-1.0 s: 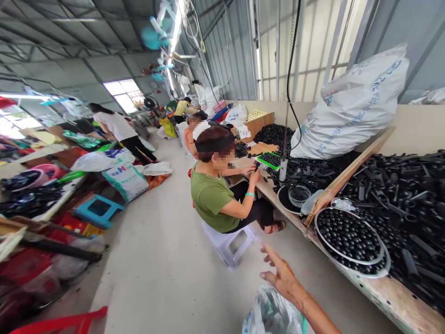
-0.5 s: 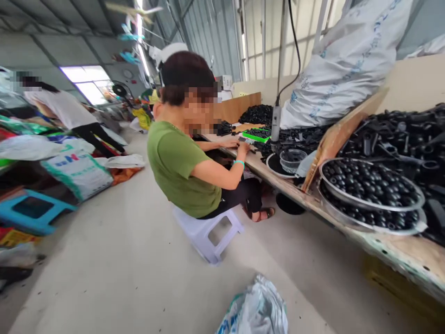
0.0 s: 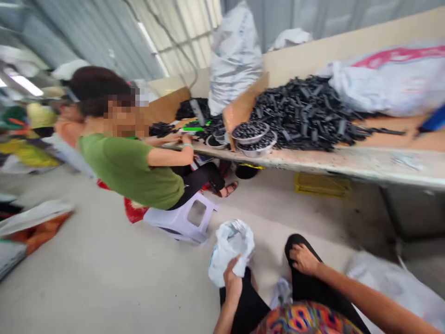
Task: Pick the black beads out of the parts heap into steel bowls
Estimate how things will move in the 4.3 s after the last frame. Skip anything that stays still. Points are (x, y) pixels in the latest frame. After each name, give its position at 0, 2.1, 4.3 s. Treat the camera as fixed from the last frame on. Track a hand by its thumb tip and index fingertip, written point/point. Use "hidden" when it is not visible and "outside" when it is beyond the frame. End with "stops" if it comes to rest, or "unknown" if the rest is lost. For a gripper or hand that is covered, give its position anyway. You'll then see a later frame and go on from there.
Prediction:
white woven sack with green and blue print: (232, 249) (283, 263) outside
right hand: (294, 268)/(290, 267) (326, 231)/(326, 231) (262, 235)/(258, 222)

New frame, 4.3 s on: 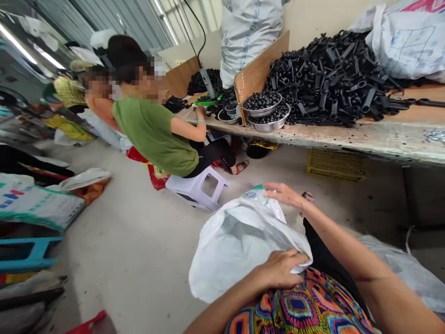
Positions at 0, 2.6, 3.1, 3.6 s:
white woven sack with green and blue print: (243, 246) hidden hidden (261, 233)

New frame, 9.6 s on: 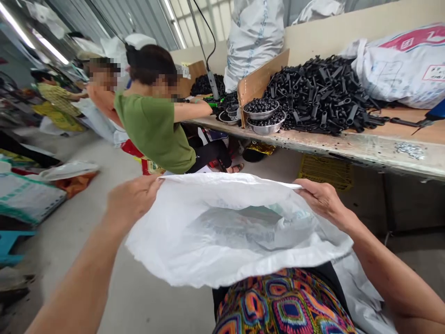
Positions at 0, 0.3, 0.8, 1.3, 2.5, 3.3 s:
white woven sack with green and blue print: (238, 229) (247, 188) (256, 172) (248, 180) (271, 171) (271, 171)
steel bowl of black beads: (266, 123) (266, 123) (266, 123) (266, 123) (266, 123) (277, 120)
left hand: (162, 181)/(164, 180) (200, 141)/(199, 144) (237, 125)/(234, 118) (242, 157)/(249, 165) (257, 127)/(263, 130) (248, 125)/(259, 125)
right hand: (297, 189)/(293, 187) (288, 152)/(287, 156) (287, 137)/(287, 142) (302, 126)/(300, 132) (297, 119)/(294, 127) (279, 112)/(277, 116)

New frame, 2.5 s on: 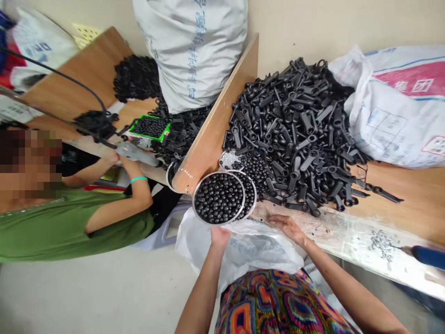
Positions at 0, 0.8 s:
left hand: (222, 215)/(232, 210) (211, 209)/(226, 206)
right hand: (272, 223)/(269, 223) (248, 211)/(247, 203)

